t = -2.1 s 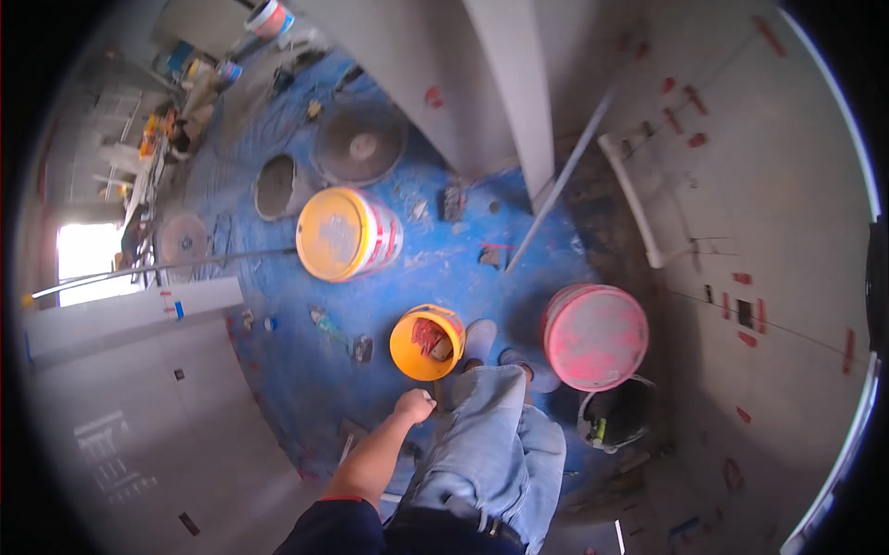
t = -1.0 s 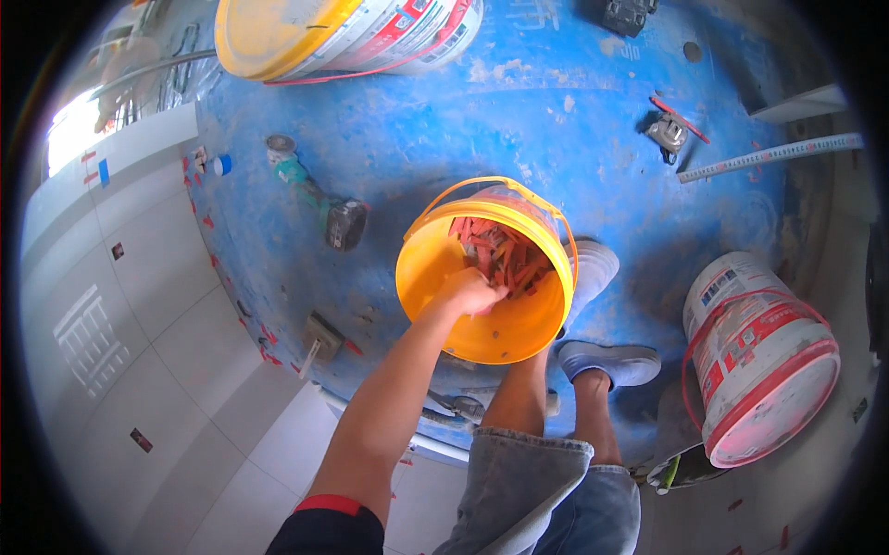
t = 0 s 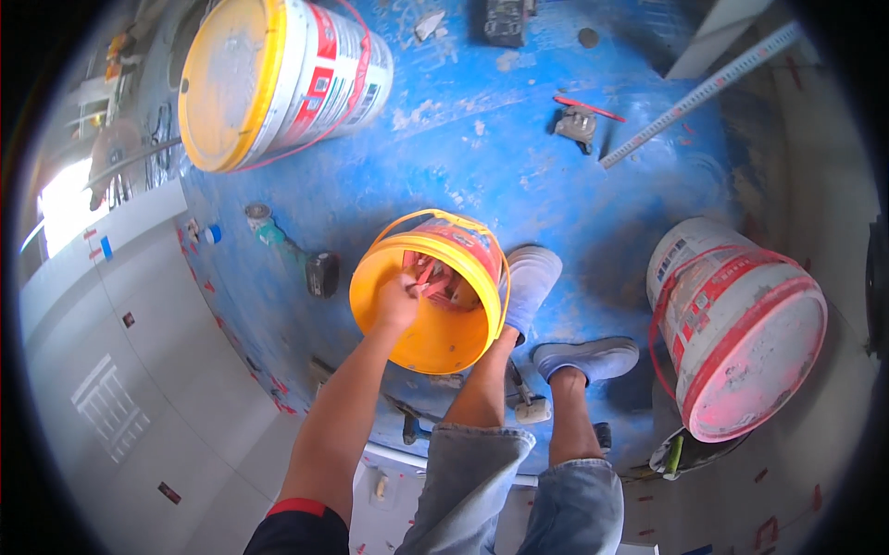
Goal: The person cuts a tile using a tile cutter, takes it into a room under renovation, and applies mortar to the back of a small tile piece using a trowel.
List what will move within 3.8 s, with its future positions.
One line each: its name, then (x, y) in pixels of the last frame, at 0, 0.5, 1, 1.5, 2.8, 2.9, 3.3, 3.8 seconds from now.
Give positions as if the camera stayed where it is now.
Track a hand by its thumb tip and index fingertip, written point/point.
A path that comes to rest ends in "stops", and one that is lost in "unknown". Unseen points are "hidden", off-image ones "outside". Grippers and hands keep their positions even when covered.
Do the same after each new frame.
small red tile wedges: (421, 282) (485, 345) (688, 531) hidden hidden hidden hidden hidden
left hand: (423, 287)/(418, 288) (380, 313)/(379, 313) outside/(680, 533) unknown

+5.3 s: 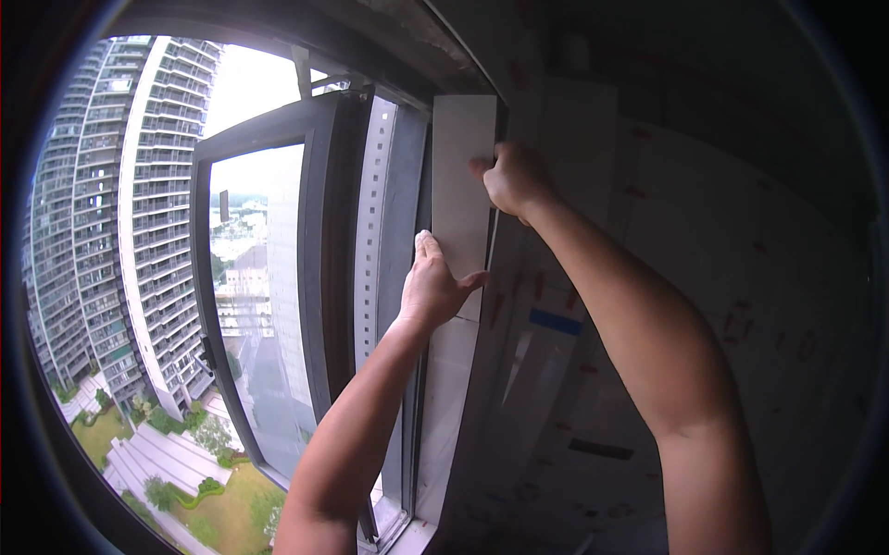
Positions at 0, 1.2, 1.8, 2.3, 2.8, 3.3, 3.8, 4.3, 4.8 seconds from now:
narrow white tile piece: (461, 205) (468, 219) (471, 228) (475, 229) (480, 229) (479, 228) (475, 224) (467, 223) (462, 208)
left hand: (482, 273)/(423, 232) (501, 148)/(477, 102) (509, 156)/(481, 106) (511, 158)/(483, 107) (513, 158)/(486, 103) (510, 153)/(483, 97) (511, 156)/(489, 101) (499, 161)/(479, 104) (488, 156)/(464, 95)
right hand: (472, 161)/(488, 162) (480, 178)/(498, 184) (489, 185)/(505, 207) (497, 188)/(503, 209) (499, 186)/(508, 212) (496, 183)/(508, 205) (497, 182)/(503, 204) (487, 190)/(498, 208) (468, 205)/(483, 192)

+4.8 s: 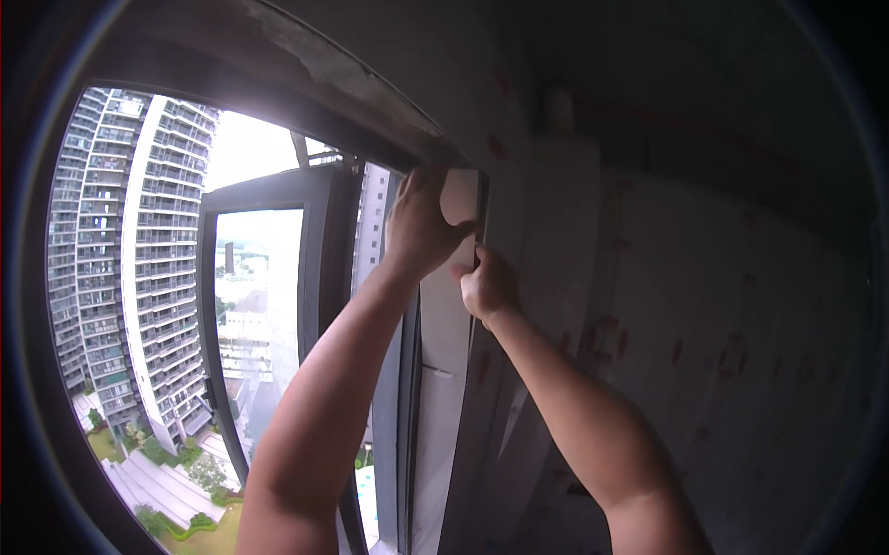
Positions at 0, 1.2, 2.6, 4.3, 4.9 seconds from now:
narrow white tile piece: (449, 271) outside outside stops
left hand: (471, 222)/(447, 164) outside outside stops
right hand: (455, 267)/(470, 254) outside outside outside outside

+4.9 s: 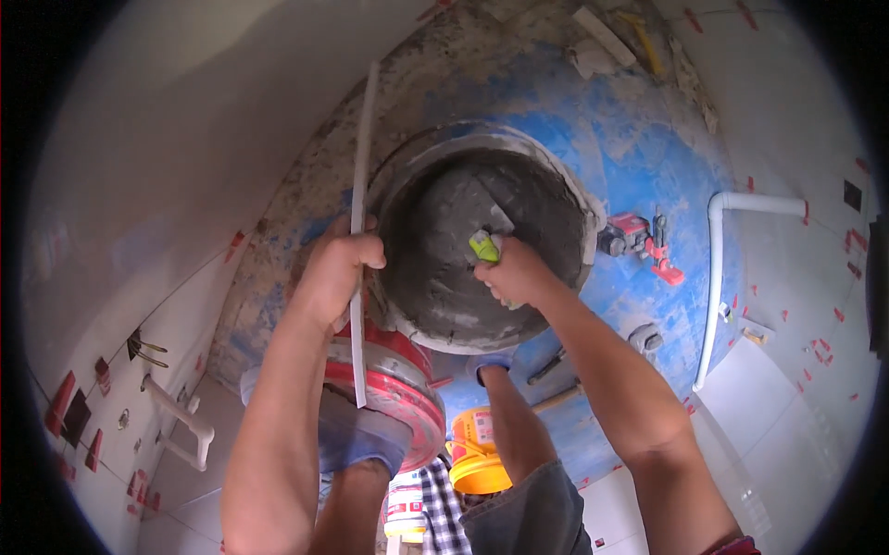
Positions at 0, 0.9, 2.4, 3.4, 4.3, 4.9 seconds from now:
narrow white tile piece: (358, 226) (311, 261) (539, 289) (597, 360) (660, 329) (411, 424)
trowel with green handle: (482, 241) (549, 340) (604, 387) (648, 369) (786, 480) (568, 306)
left hand: (376, 255)/(377, 233) (322, 328)/(357, 256) (474, 259)/(532, 250) (556, 366)/(579, 363) (618, 418)/(674, 379) (364, 508)/(367, 482)
right hand: (473, 269)/(481, 268) (550, 379)/(553, 363) (567, 405)/(569, 390) (587, 367)/(594, 350) (807, 476)/(762, 437) (589, 334)/(591, 310)

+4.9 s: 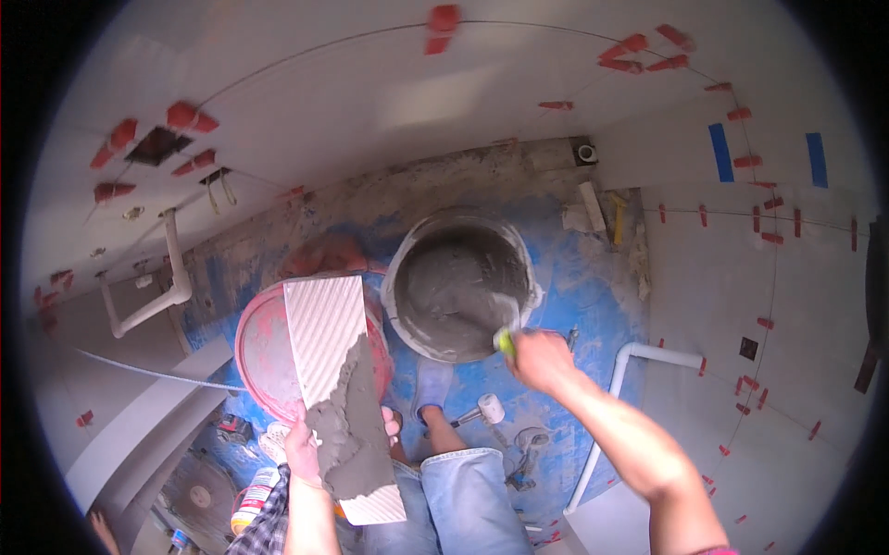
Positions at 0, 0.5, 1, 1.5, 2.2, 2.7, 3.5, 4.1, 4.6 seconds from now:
narrow white tile piece: (343, 398) (341, 391) (306, 358) (368, 332) stops
trowel with green handle: (506, 334) (498, 310) (490, 288) (491, 321) (506, 270) (484, 316) (481, 325) (500, 339) (522, 320)
black mortar bucket: (461, 290) (461, 290) (461, 290) (461, 290) (485, 316) (498, 318) (504, 318) (509, 329) (502, 331)
left hand: (295, 426)/(310, 405) (301, 408)/(325, 393) (261, 383)/(288, 380) (442, 205)/(425, 204) (502, 247)/(489, 245) (507, 251)/(495, 256) (527, 253)/(515, 250) (537, 274)/(526, 270) (537, 279)/(524, 283)
right hand: (513, 356)/(517, 347) (474, 309)/(477, 308) (508, 304)/(511, 299) (490, 343)/(493, 347) (505, 311)/(501, 307) (488, 348)/(490, 348) (494, 346)/(499, 334) (502, 358)/(507, 348) (512, 334)/(519, 344)

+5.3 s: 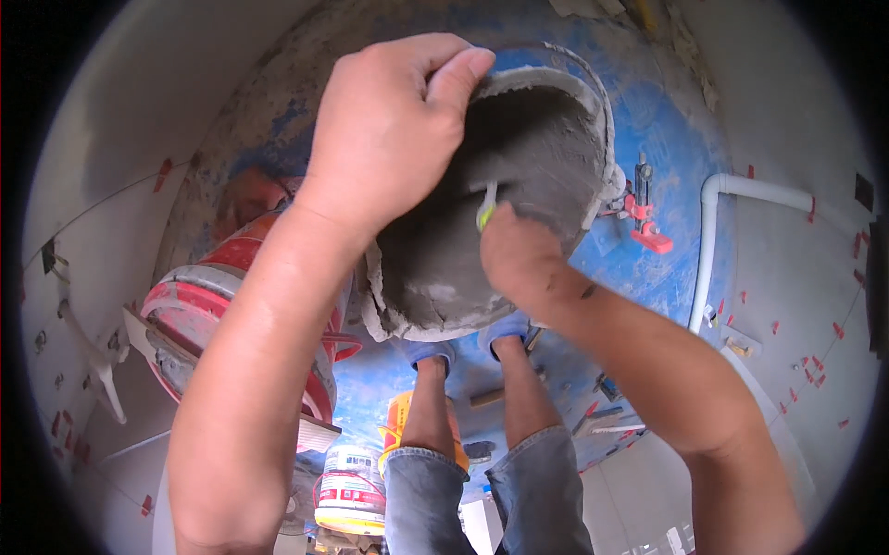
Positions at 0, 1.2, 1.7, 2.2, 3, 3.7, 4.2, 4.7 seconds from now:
trowel with green handle: (488, 208) (472, 225) (441, 238) (478, 188) (543, 186) (527, 222) (547, 208) (533, 221)
black mortar bucket: (486, 201) (493, 186) (521, 186) (478, 183) (478, 188) (508, 213) (514, 230) (533, 220)
left hand: (485, 62)/(459, 71) (490, 36)/(472, 49) (580, 31)/(545, 44) (532, 30)/(501, 47) (493, 47)/(474, 59) (564, 74)/(545, 80) (564, 106)/(542, 106) (523, 110)/(508, 115)
right hand: (493, 232)/(502, 217) (497, 262)/(500, 259) (489, 259)/(493, 228) (497, 238)/(513, 226) (528, 209)/(544, 235) (545, 258)/(543, 230) (566, 236)/(563, 226) (552, 247)/(553, 243)

